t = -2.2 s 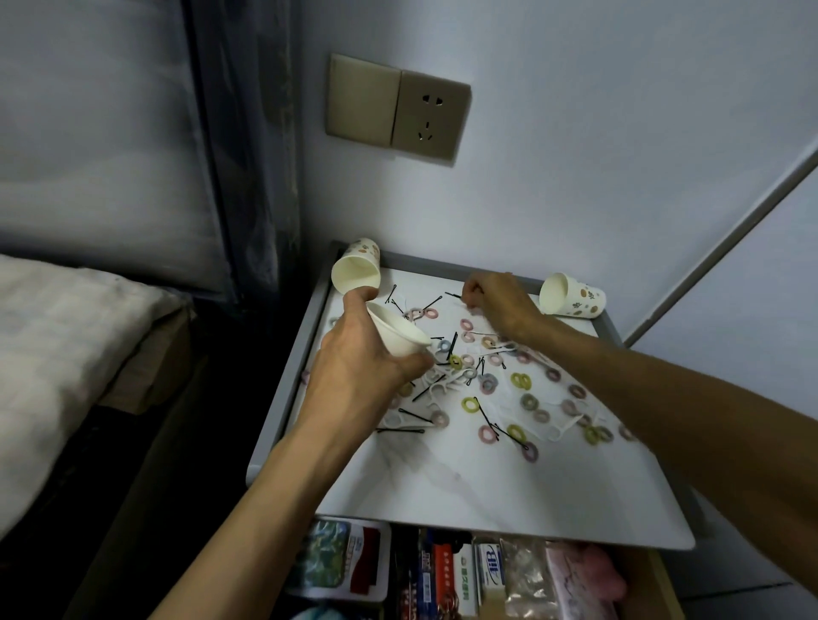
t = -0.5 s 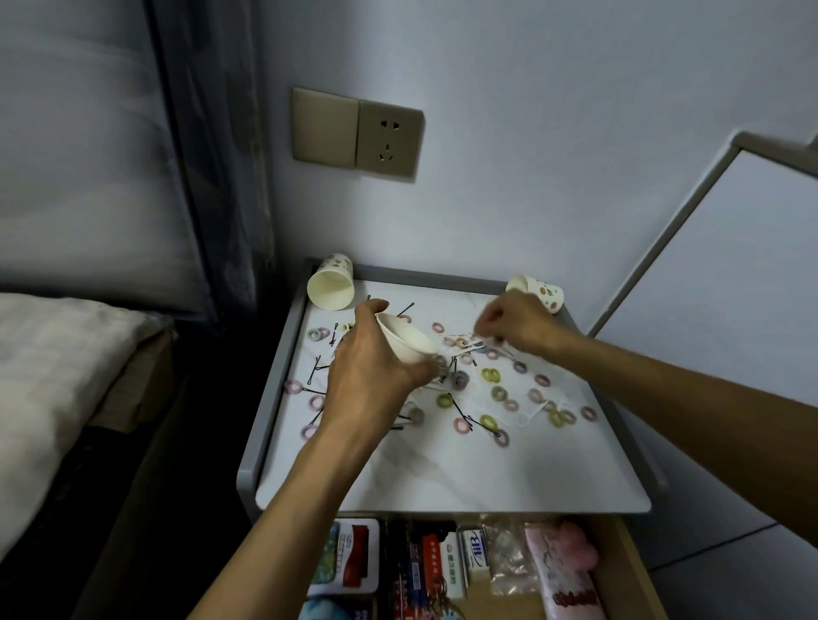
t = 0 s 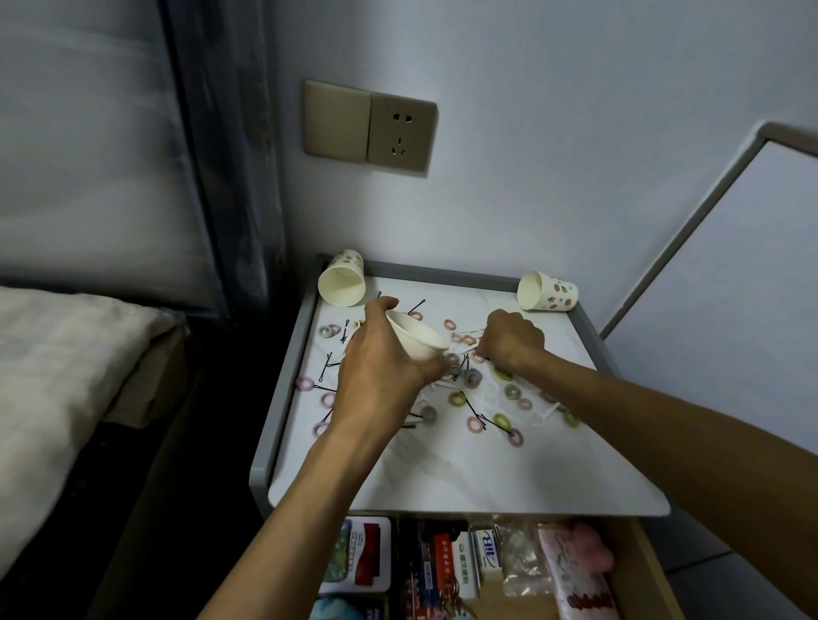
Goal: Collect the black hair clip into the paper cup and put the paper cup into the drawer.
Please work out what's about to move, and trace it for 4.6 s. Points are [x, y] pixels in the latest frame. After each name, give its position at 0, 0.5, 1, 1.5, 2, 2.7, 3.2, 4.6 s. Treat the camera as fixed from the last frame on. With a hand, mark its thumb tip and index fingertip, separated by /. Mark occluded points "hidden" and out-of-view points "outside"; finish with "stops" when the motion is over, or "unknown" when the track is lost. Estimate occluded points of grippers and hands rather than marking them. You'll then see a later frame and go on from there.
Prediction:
white paper cup: [415, 340] [413, 339] [409, 339] [413, 344] [413, 345] [430, 363] [423, 366] [369, 348]
black hair clip: [465, 363] [465, 363] [465, 364] [459, 369] [470, 354] [442, 338] hidden hidden
black hair clip: [472, 409] [472, 409] [472, 409] [472, 409] [472, 409] [472, 409] [472, 409] [455, 403]
left hand: [453, 359]/[399, 297] [452, 359]/[396, 293] [449, 358]/[393, 295] [449, 364]/[396, 302] [449, 363]/[396, 301] [464, 390]/[414, 318] [456, 394]/[407, 322] [409, 370]/[350, 302]
right hand: [479, 354]/[490, 339] [511, 348]/[509, 348] [477, 363]/[471, 361] [467, 370]/[458, 364] [492, 343]/[471, 350] [460, 332]/[446, 334] [505, 406]/[500, 411] [479, 408]/[475, 402]

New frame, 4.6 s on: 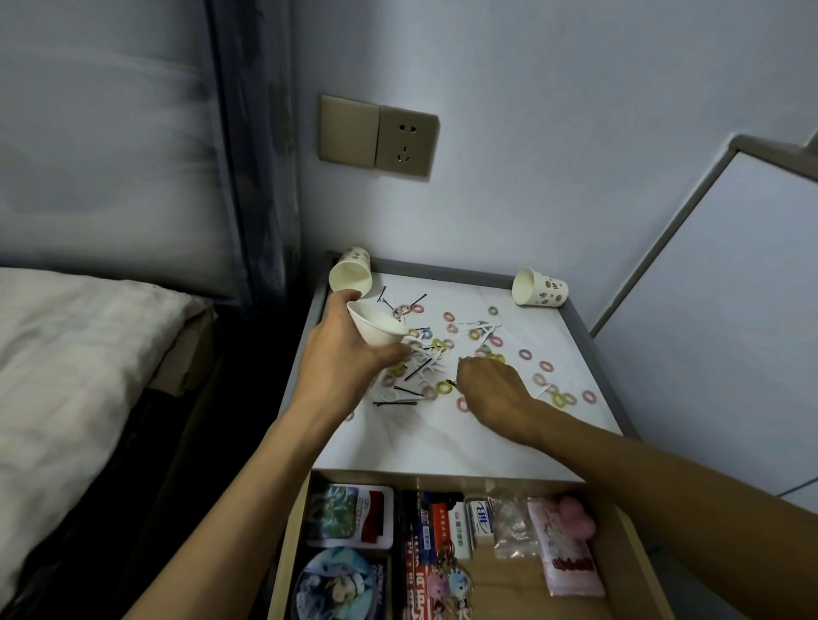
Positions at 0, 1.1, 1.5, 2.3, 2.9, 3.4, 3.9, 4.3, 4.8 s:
white paper cup: [377, 327] [362, 319] [360, 323] [333, 316] [352, 311] [356, 314] [356, 312] [342, 313] [337, 315]
black hair clip: [395, 403] [395, 403] [395, 403] [395, 403] [395, 403] [395, 403] [395, 403] [395, 403] [382, 419]
left hand: [411, 345]/[361, 288] [396, 338]/[343, 280] [397, 342]/[346, 285] [371, 336]/[319, 277] [387, 329]/[337, 271] [391, 331]/[340, 274] [390, 327]/[338, 270] [381, 328]/[329, 275] [376, 327]/[321, 274]
right hand: [473, 389]/[470, 385] [415, 363]/[407, 362] [417, 343]/[415, 341] [400, 366]/[399, 364] [411, 370]/[411, 371] [416, 376]/[411, 380] [416, 369]/[410, 365] [402, 408]/[399, 399] [389, 408]/[391, 406]

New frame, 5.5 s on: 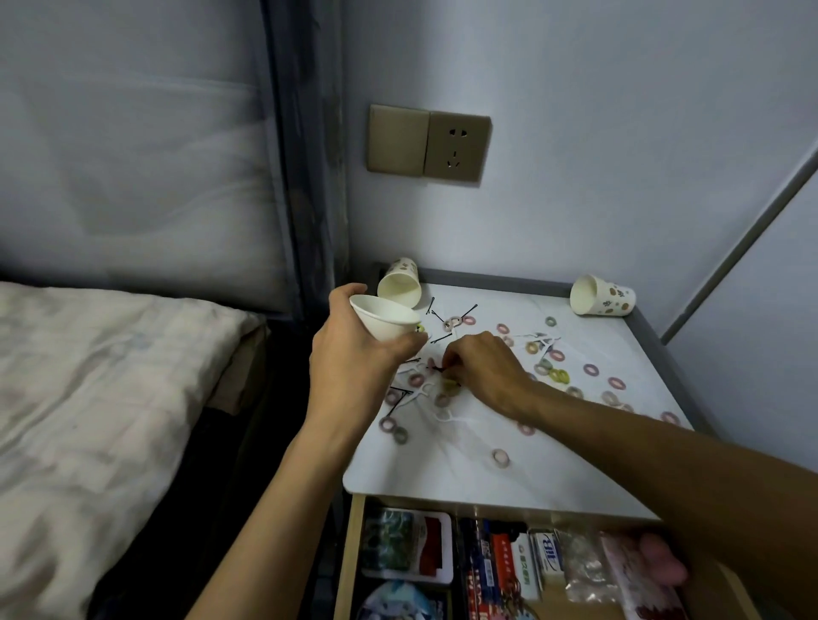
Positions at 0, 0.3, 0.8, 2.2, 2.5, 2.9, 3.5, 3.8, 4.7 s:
white paper cup: [385, 321] [391, 324] [396, 324] [412, 322] [418, 324] [399, 311] [388, 310] [392, 306] [380, 308]
black hair clip: [469, 311] [469, 311] [469, 311] [469, 311] [469, 311] [469, 311] [469, 311] [469, 311] [470, 285]
left hand: [424, 331]/[364, 280] [430, 333]/[372, 283] [436, 336]/[382, 285] [445, 344]/[398, 287] [453, 344]/[404, 290] [444, 326]/[389, 279] [429, 319]/[376, 277] [433, 314]/[380, 273] [419, 319]/[365, 275]
right hand: [454, 371]/[444, 368] [456, 369]/[458, 372] [497, 356]/[482, 356] [490, 365]/[487, 366] [494, 367]/[498, 374] [498, 347]/[495, 347] [476, 342]/[475, 348] [492, 330]/[486, 332] [477, 284]/[474, 289]

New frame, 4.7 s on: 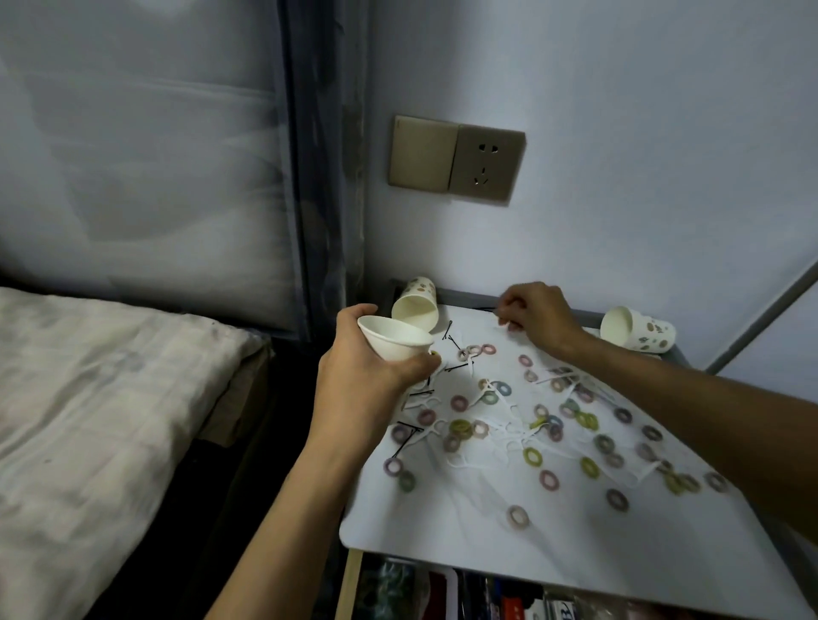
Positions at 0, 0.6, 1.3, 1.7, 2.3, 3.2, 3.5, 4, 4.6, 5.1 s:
white paper cup: [394, 341] [384, 343] [375, 338] [378, 337] [384, 337] [380, 339] [372, 340] [384, 343] [343, 333] [360, 334]
black hair clip: [447, 330] [447, 330] [446, 335] [457, 341] [476, 336] hidden hidden hidden hidden hidden
black hair clip: [456, 367] [456, 367] [456, 367] [456, 367] [456, 367] [453, 373] [456, 339] hidden hidden hidden
left hand: [437, 357]/[379, 303] [432, 366]/[367, 300] [422, 357]/[358, 295] [425, 355]/[361, 292] [438, 354]/[370, 295] [428, 355]/[366, 296] [422, 359]/[356, 297] [425, 362]/[362, 295] [385, 352]/[324, 292] [405, 353]/[343, 291]
right hand: [501, 311]/[498, 317] [455, 306]/[451, 304] [455, 333]/[455, 335] [464, 345]/[465, 344] [490, 339]/[495, 354] [464, 369]/[465, 371] [470, 332]/[465, 336] [391, 312]/[382, 308] [426, 374]/[422, 367] [461, 364]/[463, 356]

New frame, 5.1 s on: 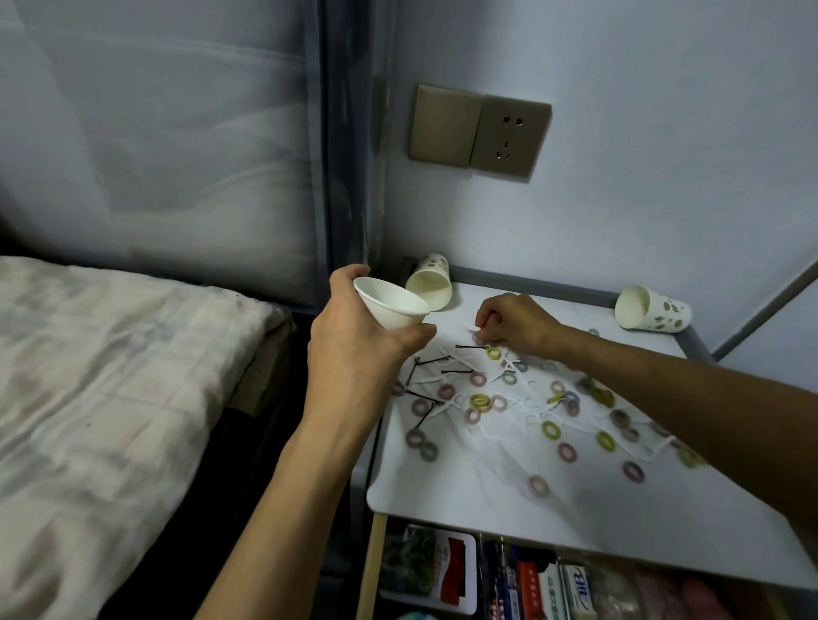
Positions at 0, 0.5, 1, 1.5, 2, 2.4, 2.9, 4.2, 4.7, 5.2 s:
white paper cup: [390, 306] [394, 306] [404, 308] [398, 311] [394, 308] [391, 308] [390, 307] [372, 305] stops
left hand: [435, 325]/[372, 263] [443, 325]/[377, 265] [451, 325]/[385, 267] [446, 328]/[379, 269] [438, 323]/[375, 265] [440, 322]/[371, 264] [438, 323]/[369, 263] [416, 321]/[349, 262] stops
right hand: [478, 341]/[481, 333] [491, 336]/[493, 329] [512, 317]/[506, 323] [474, 348]/[471, 347] [473, 341]/[471, 343] [462, 370]/[454, 368] [470, 358]/[459, 355] [430, 369]/[427, 369] [414, 368]/[417, 371] [424, 393]/[423, 395]

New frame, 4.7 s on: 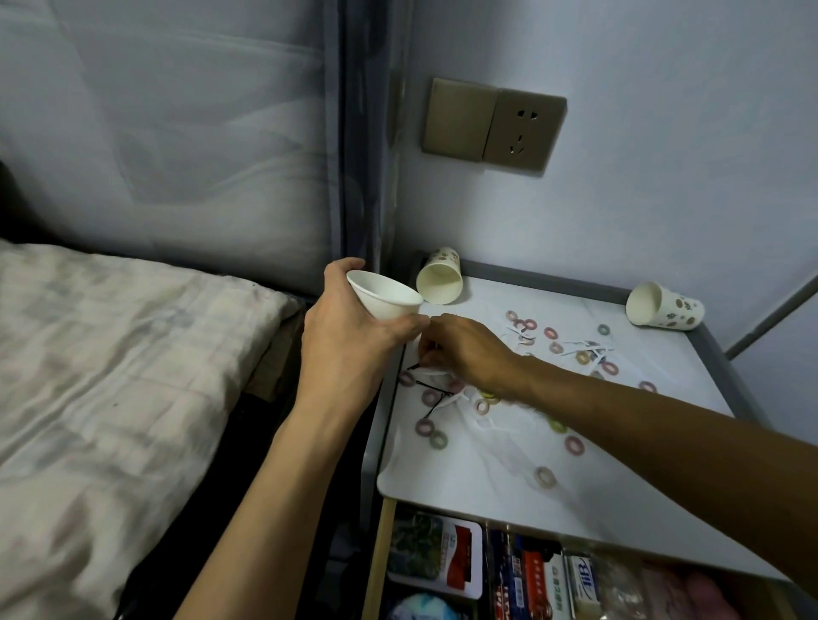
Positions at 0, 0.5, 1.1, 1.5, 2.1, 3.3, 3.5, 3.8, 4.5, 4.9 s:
white paper cup: [383, 298] [385, 295] [386, 297] [420, 311] [400, 299] [417, 308] [437, 318] [500, 347] [752, 618] outside
black hair clip: [433, 389] [423, 380] [461, 316] [425, 308] hidden hidden hidden hidden hidden hidden
black hair clip: [433, 407] [433, 407] [433, 407] [433, 407] [440, 408] [475, 324] [466, 309] [538, 374] hidden hidden
left hand: [429, 315]/[364, 255] [432, 313]/[363, 252] [433, 315]/[366, 256] [459, 332]/[403, 263] [442, 323]/[382, 260] [460, 331]/[399, 264] [479, 348]/[426, 272] [537, 395]/[492, 302] outside/[759, 561] outside
right hand: [424, 360]/[427, 363] [434, 384]/[432, 386] [471, 316]/[464, 321] [434, 294]/[418, 286] [448, 406]/[445, 401] [479, 320]/[471, 316] [475, 308]/[466, 305] [528, 332]/[521, 318] [784, 582]/[779, 577] outside

